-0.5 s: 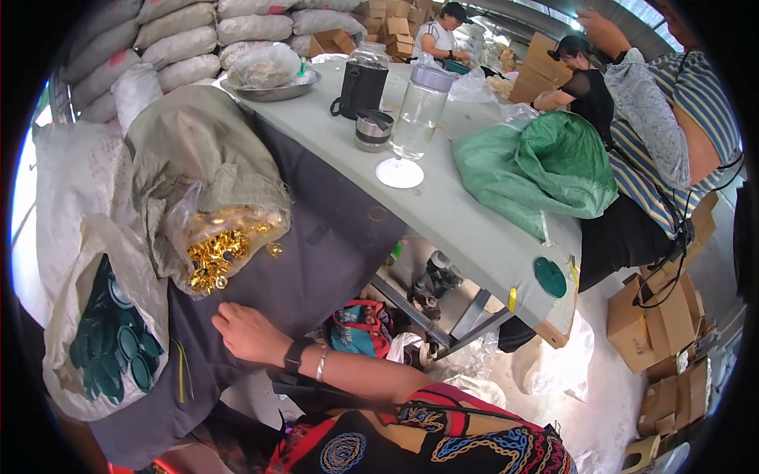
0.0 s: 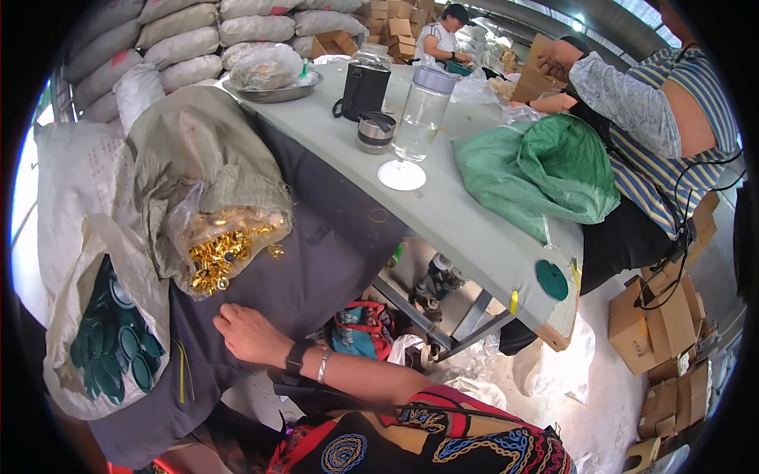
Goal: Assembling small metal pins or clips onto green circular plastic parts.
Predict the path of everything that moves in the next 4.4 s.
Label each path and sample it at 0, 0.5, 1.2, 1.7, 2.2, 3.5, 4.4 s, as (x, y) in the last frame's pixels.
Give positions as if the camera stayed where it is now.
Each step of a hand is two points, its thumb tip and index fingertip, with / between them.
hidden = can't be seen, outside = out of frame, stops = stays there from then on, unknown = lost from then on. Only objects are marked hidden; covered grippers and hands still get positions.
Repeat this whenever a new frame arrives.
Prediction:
green plastic disc: hidden hidden hidden hidden hidden (139, 359) (170, 366)

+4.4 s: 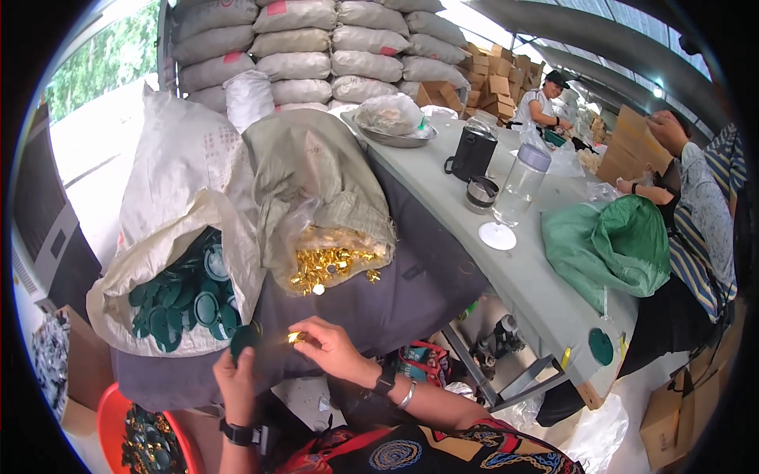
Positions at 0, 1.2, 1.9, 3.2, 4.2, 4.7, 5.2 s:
green plastic disc: (244, 341) (289, 353) (281, 366) hidden hidden hidden hidden
gold metal clip: (295, 338) (303, 355) (295, 366) hidden hidden hidden hidden
green plastic disc: (206, 309) (206, 309) (206, 309) (203, 307) (273, 367) (280, 360) (111, 403)
gold metal clip: hidden hidden hidden (325, 299) (298, 357) (302, 363) (99, 398)
left hand: (247, 348)/(252, 345) (297, 372)/(292, 357) (288, 385)/(283, 378) (221, 327)/(212, 316) (287, 371)/(290, 370) (291, 387)/(287, 376) (111, 409)/(113, 402)
right hand: (298, 345)/(293, 330) (305, 361)/(297, 351) (289, 375)/(291, 362) (325, 306)/(320, 293) (299, 366)/(290, 350) (295, 371)/(295, 366) (350, 285)/(357, 268)

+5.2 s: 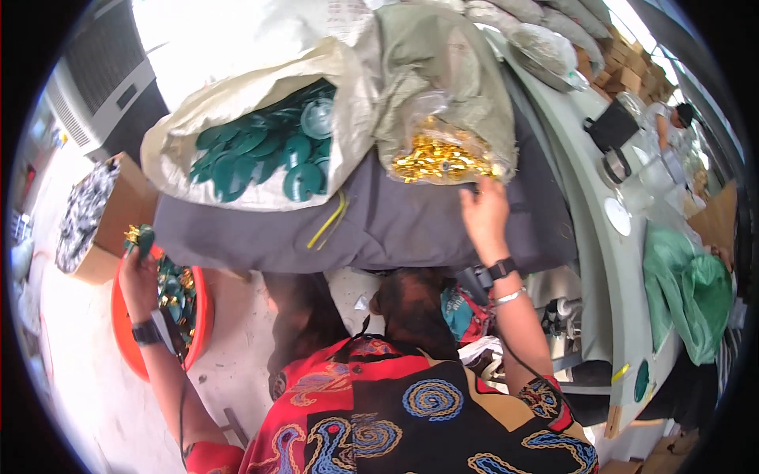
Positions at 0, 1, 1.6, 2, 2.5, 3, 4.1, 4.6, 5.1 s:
green plastic disc: (304, 181) (317, 175) (313, 183) (389, 212) (378, 232) (394, 239) hidden hidden hidden
gold metal clip: (487, 192) (490, 188) (483, 197) (429, 230) (401, 244) (405, 250) hidden hidden hidden
green plastic disc: hidden hidden hidden hidden hidden hidden (230, 174) (246, 190) (338, 222)
gold metal clip: hidden hidden hidden hidden hidden hidden (459, 168) (450, 191) (430, 216)
left hand: (140, 248)/(146, 242) (291, 189)/(284, 168) (294, 193)/(292, 187) (380, 223)/(385, 216) (384, 251)/(384, 246) (394, 263)/(387, 260) (233, 185)/(224, 173) (259, 193)/(250, 189) (341, 230)/(346, 225)
right hand: (464, 193)/(478, 179) (464, 204)/(469, 197) (464, 199)/(472, 193) (419, 241)/(421, 218) (406, 253)/(409, 225) (404, 250)/(403, 244) (462, 172)/(464, 161) (444, 203)/(450, 191) (426, 226)/(425, 208)

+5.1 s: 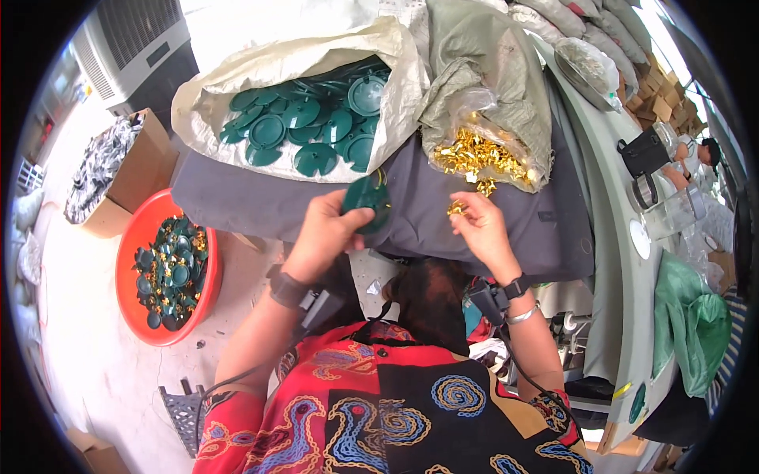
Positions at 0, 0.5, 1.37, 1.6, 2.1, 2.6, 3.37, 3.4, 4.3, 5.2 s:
green plastic disc: (366, 203) (402, 229) (328, 204) (171, 206) hidden hidden hidden hidden hidden hidden
gold metal clip: (455, 209) (426, 230) (346, 211) (159, 205) hidden hidden hidden hidden hidden hidden
green plastic disc: (315, 160) (315, 160) (315, 160) (315, 160) (327, 156) (318, 159) (405, 220) (405, 220) (403, 237) hidden
gold metal clip: (485, 186) (485, 186) (485, 186) (483, 189) (487, 198) (470, 197) (426, 236) (426, 236) (409, 252) hidden
left hand: (369, 211)/(373, 206) (406, 241)/(411, 235) (326, 224)/(329, 220) (159, 212)/(168, 208) (321, 163)/(308, 152) (322, 172)/(296, 148) (399, 239)/(404, 231) (399, 239)/(404, 230) (389, 264)/(400, 244) (275, 148)/(256, 151)
right hand: (451, 217)/(452, 200) (424, 243)/(423, 220) (417, 223)/(419, 215) (474, 198)/(488, 179) (483, 201)/(489, 193) (468, 204)/(472, 187) (424, 245)/(425, 224) (423, 246)/(424, 224) (412, 253)/(401, 256) (478, 194)/(487, 187)

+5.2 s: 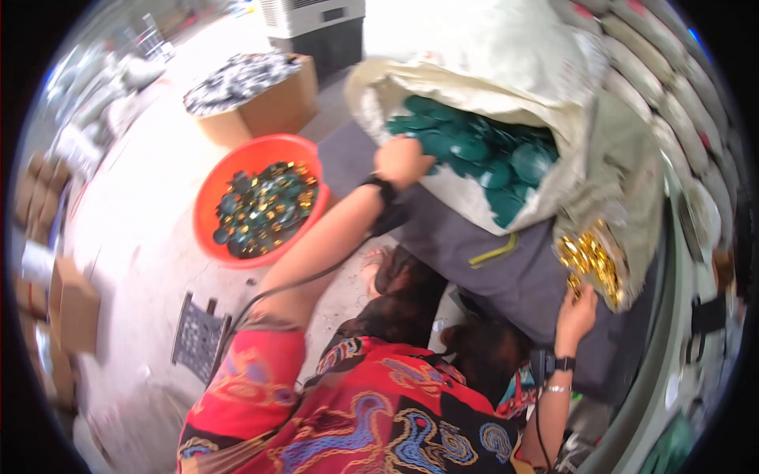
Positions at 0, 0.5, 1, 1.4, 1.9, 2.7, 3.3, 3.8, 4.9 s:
green plastic disc: (429, 147) (436, 147) (469, 191) (489, 300) (485, 308) (318, 179) hidden hidden hidden
gold metal clip: (574, 284) (576, 290) (574, 287) (512, 307) (499, 317) (317, 170) hidden hidden hidden
green plastic disc: hidden hidden (429, 166) (429, 166) (429, 166) (429, 166) (427, 166) (436, 172) (509, 288)
gold metal clip: hidden hidden hidden hidden hidden hidden (573, 278) (573, 282) (498, 298)
left hand: (431, 163)/(411, 155) (441, 162)/(420, 140) (447, 193)/(452, 186) (498, 286)/(487, 294) (498, 295)/(495, 305) (309, 179)/(319, 171) (419, 157)/(410, 142) (432, 186)/(421, 179) (482, 302)/(489, 295)
right hand: (572, 290)/(581, 288) (572, 293)/(582, 284) (568, 292)/(576, 283) (506, 317)/(514, 297) (490, 329)/(506, 309) (559, 278)/(573, 270) (566, 282)/(577, 270) (571, 284)/(578, 277) (508, 298)/(493, 297)

